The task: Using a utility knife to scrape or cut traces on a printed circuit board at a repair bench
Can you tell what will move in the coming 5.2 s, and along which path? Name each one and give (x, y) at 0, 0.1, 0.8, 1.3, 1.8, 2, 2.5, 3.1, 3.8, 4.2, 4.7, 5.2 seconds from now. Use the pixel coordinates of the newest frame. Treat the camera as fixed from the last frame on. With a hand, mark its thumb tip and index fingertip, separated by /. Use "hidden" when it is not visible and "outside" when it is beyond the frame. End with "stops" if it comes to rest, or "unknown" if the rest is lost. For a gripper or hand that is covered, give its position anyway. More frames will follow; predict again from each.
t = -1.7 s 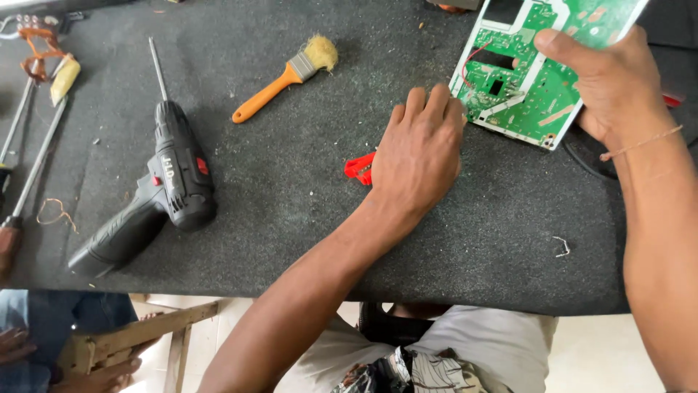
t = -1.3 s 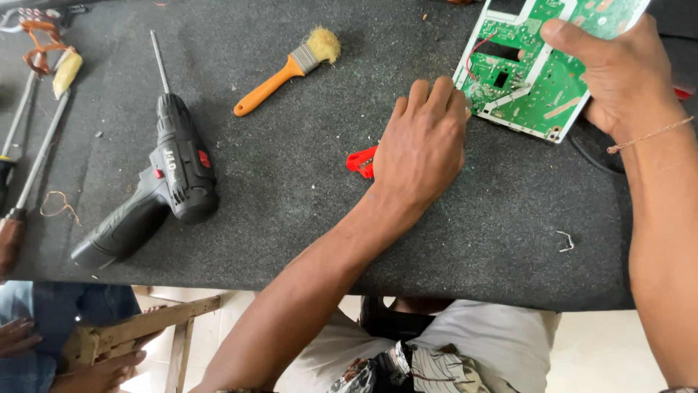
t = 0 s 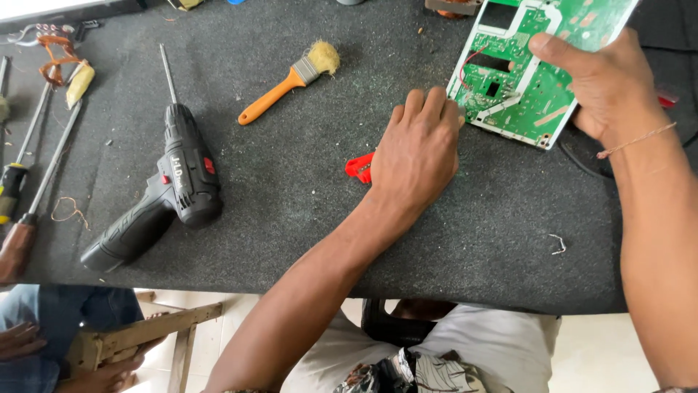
left hand: (443, 132)/(447, 127) (451, 124)/(446, 127) (443, 131)/(446, 126) (450, 126)/(446, 127) (453, 125)/(445, 129) (457, 122)/(445, 127) (445, 126)/(446, 125) (452, 122)/(444, 126) (440, 124)/(443, 127) stops
right hand: (533, 45)/(550, 25) (534, 45)/(548, 26) (534, 47)/(546, 22) (532, 48)/(540, 22) (532, 48)/(536, 23) (531, 48)/(538, 24) (533, 48)/(539, 23) (533, 46)/(547, 20) (535, 45)/(556, 28) (536, 42)/(561, 24) stops

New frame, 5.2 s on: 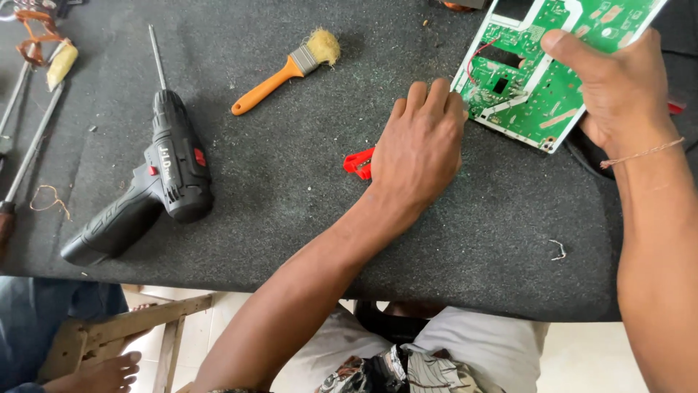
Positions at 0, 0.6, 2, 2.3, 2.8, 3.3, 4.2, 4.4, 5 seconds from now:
right hand: (548, 38)/(573, 24) (549, 39)/(577, 16) (550, 39)/(577, 19) (548, 39)/(574, 23) (546, 39)/(571, 23) (549, 38)/(572, 19) (546, 41)/(569, 22) (546, 40)/(567, 19) (542, 43)/(557, 18)

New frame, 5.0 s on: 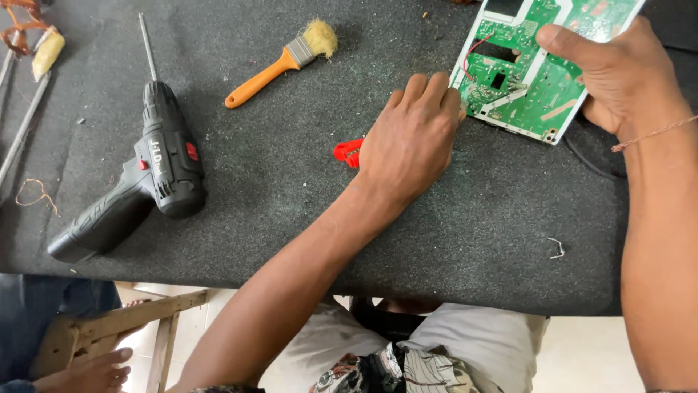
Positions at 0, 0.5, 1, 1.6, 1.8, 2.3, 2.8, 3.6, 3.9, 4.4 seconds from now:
left hand: (450, 116)/(447, 114) (456, 116)/(447, 115) (463, 115)/(446, 114) (458, 109)/(444, 114) (457, 112)/(445, 111) (454, 113)/(445, 113) (450, 114)/(445, 114) (445, 100)/(446, 103) (447, 112)/(447, 110) (451, 106)/(448, 106)
right hand: (541, 37)/(557, 11) (544, 36)/(562, 10) (542, 35)/(558, 9) (542, 35)/(560, 7) (542, 34)/(561, 8) (542, 35)/(566, 12) (546, 35)/(568, 12) (550, 31)/(572, 8) stops

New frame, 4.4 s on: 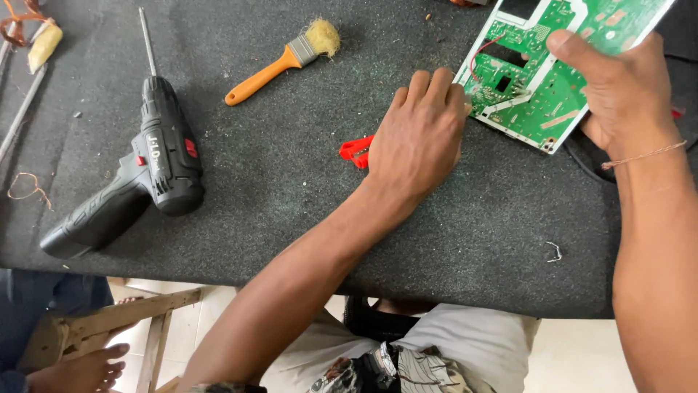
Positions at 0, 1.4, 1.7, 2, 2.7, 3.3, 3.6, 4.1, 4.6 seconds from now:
left hand: (453, 109)/(450, 109) (457, 115)/(450, 115) (454, 119)/(449, 116) (454, 118)/(451, 116) (447, 120)/(450, 116) (447, 118)/(449, 119) (447, 120)/(451, 118) (447, 122)/(451, 119) (449, 134)/(453, 123)
right hand: (555, 37)/(579, 18) (542, 43)/(563, 23) (542, 43)/(564, 23) (544, 42)/(558, 24) (542, 43)/(559, 25) (544, 41)/(566, 22) stops

